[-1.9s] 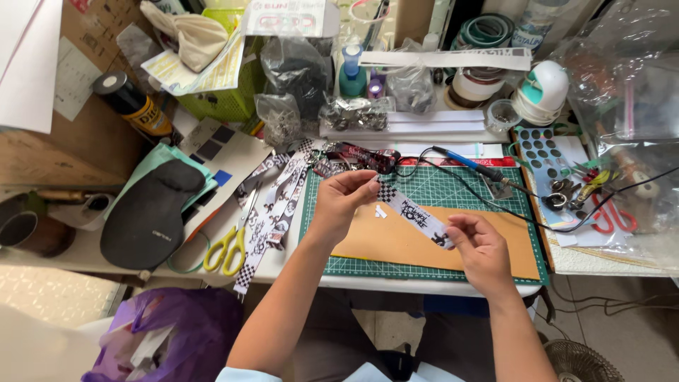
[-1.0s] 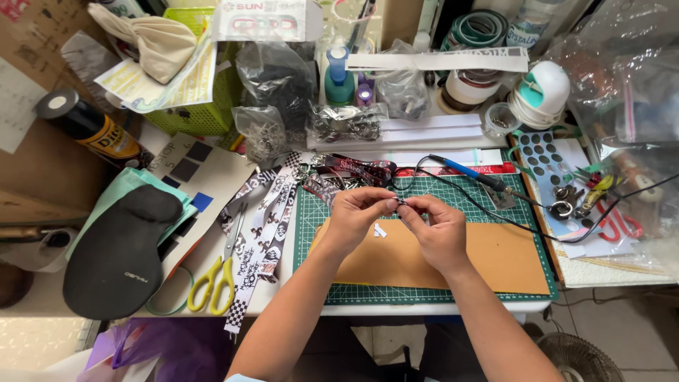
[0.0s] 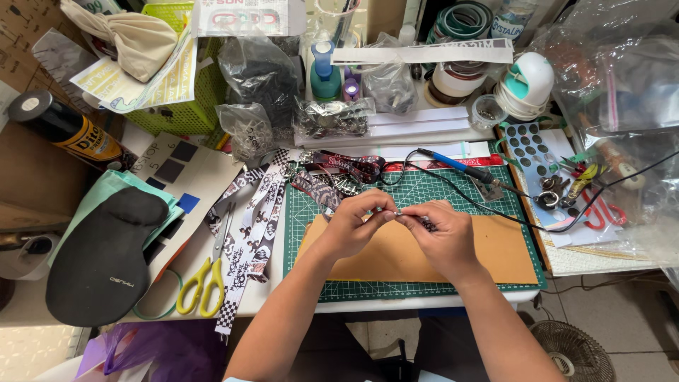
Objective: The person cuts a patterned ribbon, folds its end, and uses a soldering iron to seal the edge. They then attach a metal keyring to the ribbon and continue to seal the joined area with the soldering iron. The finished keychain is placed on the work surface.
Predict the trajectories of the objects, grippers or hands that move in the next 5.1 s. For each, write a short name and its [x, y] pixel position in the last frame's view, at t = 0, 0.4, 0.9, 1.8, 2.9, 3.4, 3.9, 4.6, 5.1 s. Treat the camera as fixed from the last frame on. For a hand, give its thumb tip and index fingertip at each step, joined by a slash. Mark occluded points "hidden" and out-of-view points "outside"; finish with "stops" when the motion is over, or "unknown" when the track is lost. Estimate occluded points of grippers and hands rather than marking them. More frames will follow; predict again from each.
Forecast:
short white printed ribbon with checkered ends: [408, 216] [412, 220] [422, 221] [423, 237] [432, 228] [467, 247] [450, 252] [429, 256] [408, 270]
left hand: [392, 215]/[393, 212] [393, 221]/[397, 216] [382, 207]/[382, 203] [391, 218]/[394, 213] [384, 219]/[388, 218] [408, 254]/[422, 256] [398, 237]/[400, 238] [388, 248]/[390, 244] [396, 281]/[403, 271]
right hand: [399, 218]/[402, 211] [401, 223]/[404, 212] [428, 233]/[436, 223] [422, 260]/[434, 225] [457, 235]/[457, 230] [513, 244]/[521, 243] [505, 261]/[503, 250] [476, 259]/[478, 239] [414, 268]/[411, 262]

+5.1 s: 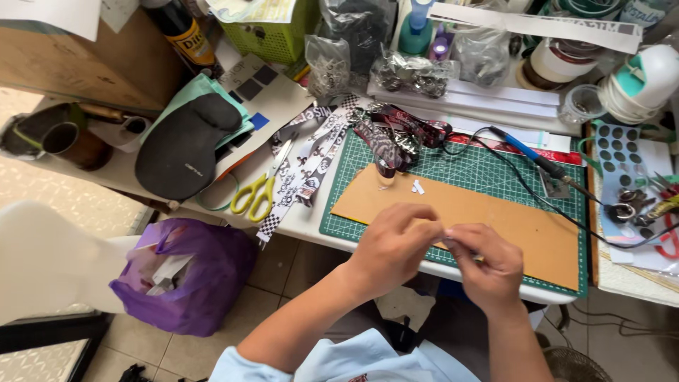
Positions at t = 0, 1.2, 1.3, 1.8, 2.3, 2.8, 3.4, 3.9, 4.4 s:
short white printed ribbon with checkered ends: [445, 237] [449, 287] [451, 295] [482, 271] [484, 273] [473, 258] [462, 243] [464, 248] [477, 262]
metal keyring clasp: hidden hidden hidden hidden hidden [410, 144] [452, 210] [457, 244] [462, 248]
left hand: [430, 241]/[442, 232] [426, 271]/[437, 261] [433, 270]/[437, 262] [420, 192]/[432, 176] [393, 148]/[393, 143] [397, 134]/[409, 132] [430, 218]/[450, 209] [446, 250]/[456, 237] [458, 257]/[458, 245]
right hand: [450, 240]/[449, 232] [448, 268]/[447, 262] [451, 271]/[450, 264] [483, 273]/[485, 267] [485, 277]/[487, 271] [477, 262]/[477, 257] [466, 244]/[465, 240] [460, 250]/[462, 244] [466, 255]/[474, 248]

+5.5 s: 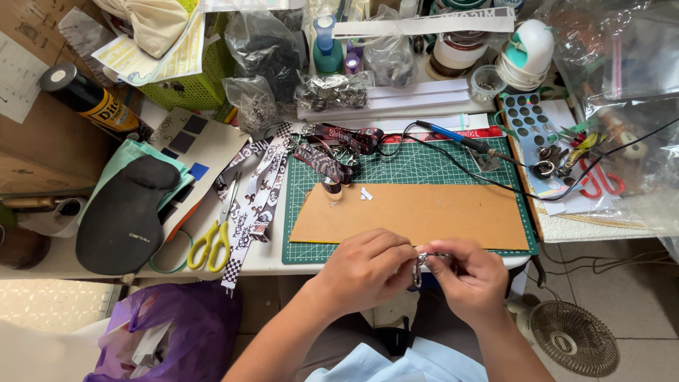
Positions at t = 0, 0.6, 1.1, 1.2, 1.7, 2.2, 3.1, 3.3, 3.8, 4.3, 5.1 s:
short white printed ribbon with checkered ends: [426, 257] [415, 216] [402, 210] [399, 206] [419, 238] [410, 253] [415, 263] [415, 260] [415, 257] [409, 260] [414, 251]
metal keyring clasp: [418, 271] [415, 250] [417, 245] [421, 243] hidden hidden [435, 257] stops
left hand: [408, 265]/[413, 252] [407, 255]/[405, 247] [409, 252]/[409, 248] [410, 249]/[411, 243] [420, 256]/[412, 226] [416, 270]/[425, 248] [418, 251]/[423, 249] [415, 251]/[420, 242] [415, 249]/[418, 238] [414, 249]/[417, 244] [414, 255]/[417, 245]
right hand: [429, 256]/[432, 251] [421, 252]/[416, 237] [427, 251]/[420, 242] [424, 252]/[420, 239] [437, 246]/[429, 236] [435, 257]/[427, 248] [431, 263]/[423, 254] [428, 263]/[419, 252] [425, 264]/[418, 250] [426, 265]/[421, 251] [427, 261]/[425, 248]

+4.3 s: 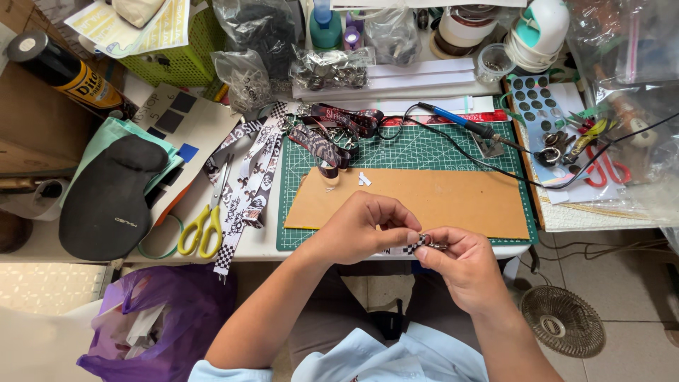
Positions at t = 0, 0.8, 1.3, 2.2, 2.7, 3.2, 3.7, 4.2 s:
short white printed ribbon with checkered ends: [406, 247] [412, 238] [378, 180] [364, 209] [364, 212] stops
metal keyring clasp: [433, 244] [434, 242] [414, 207] hidden hidden hidden hidden hidden
left hand: [412, 236]/[416, 232] [413, 243]/[416, 233] [402, 210]/[405, 206] [393, 232]/[395, 224] [393, 233]/[395, 224] [396, 226]/[396, 221] [394, 231]/[393, 226] [396, 229]/[390, 227]
right hand: [423, 252]/[419, 238] [424, 248]/[423, 235] [419, 216]/[418, 206] [414, 230]/[403, 217] [406, 228]/[404, 220] [409, 229]/[404, 218] stops

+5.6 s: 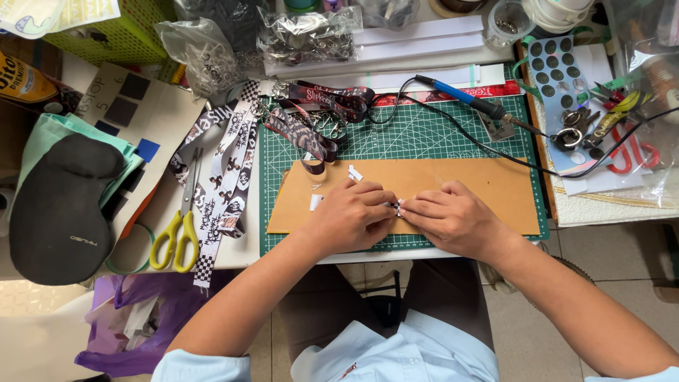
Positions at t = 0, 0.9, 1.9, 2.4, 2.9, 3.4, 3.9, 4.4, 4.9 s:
short white printed ribbon with checkered ends: [355, 206] [389, 207] [391, 208] [361, 203] [383, 207] [356, 204] [366, 209] [376, 210] [375, 210]
blue-handled soldering iron: [475, 103] [475, 103] [475, 103] [475, 103] [463, 104] [385, 91] [338, 187] [345, 198] [346, 199]
left hand: [388, 219]/[387, 217] [373, 229]/[385, 218] [371, 228]/[387, 213] [393, 99]/[400, 100] [469, 92]/[464, 110] [370, 84]/[383, 89] [353, 195]/[352, 188] [362, 209]/[359, 201] [364, 210]/[362, 201]

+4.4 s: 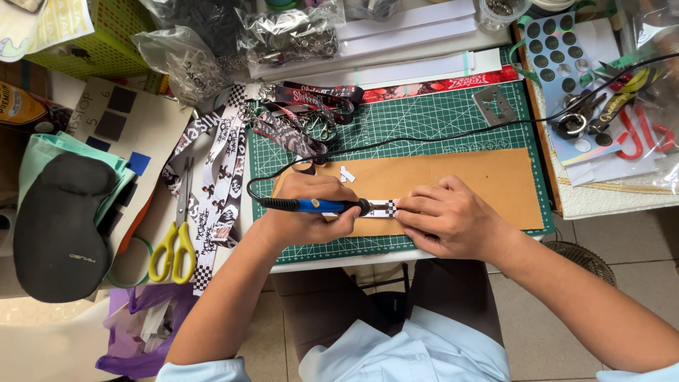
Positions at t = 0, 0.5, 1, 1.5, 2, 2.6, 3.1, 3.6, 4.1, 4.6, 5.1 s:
short white printed ribbon with checkered ends: [373, 209] [372, 209] [373, 209] [372, 210] [374, 208] hidden hidden hidden [347, 205] [359, 205] [376, 207]
blue-handled soldering iron: [332, 206] [334, 206] [335, 203] [342, 198] [373, 189] [398, 189] [393, 187] [391, 192] [327, 151] [434, 58] [465, 68]
left hand: [356, 211]/[353, 204] [359, 211]/[355, 203] [358, 210]/[355, 203] [373, 211]/[365, 203] [396, 210]/[378, 206] [406, 205]/[377, 201] [398, 205]/[380, 200] [400, 207]/[379, 199] [352, 164]/[346, 169] [443, 39]/[421, 77] [490, 55]/[458, 96]
right hand: [409, 230]/[400, 217] [409, 231]/[400, 217] [409, 231]/[400, 217] [408, 232]/[400, 218] [408, 231]/[403, 220] [406, 232]/[410, 224] [407, 230]/[404, 220] [406, 228]/[401, 219] [402, 228]/[398, 218] [399, 228]/[396, 218] [396, 230]/[395, 221]

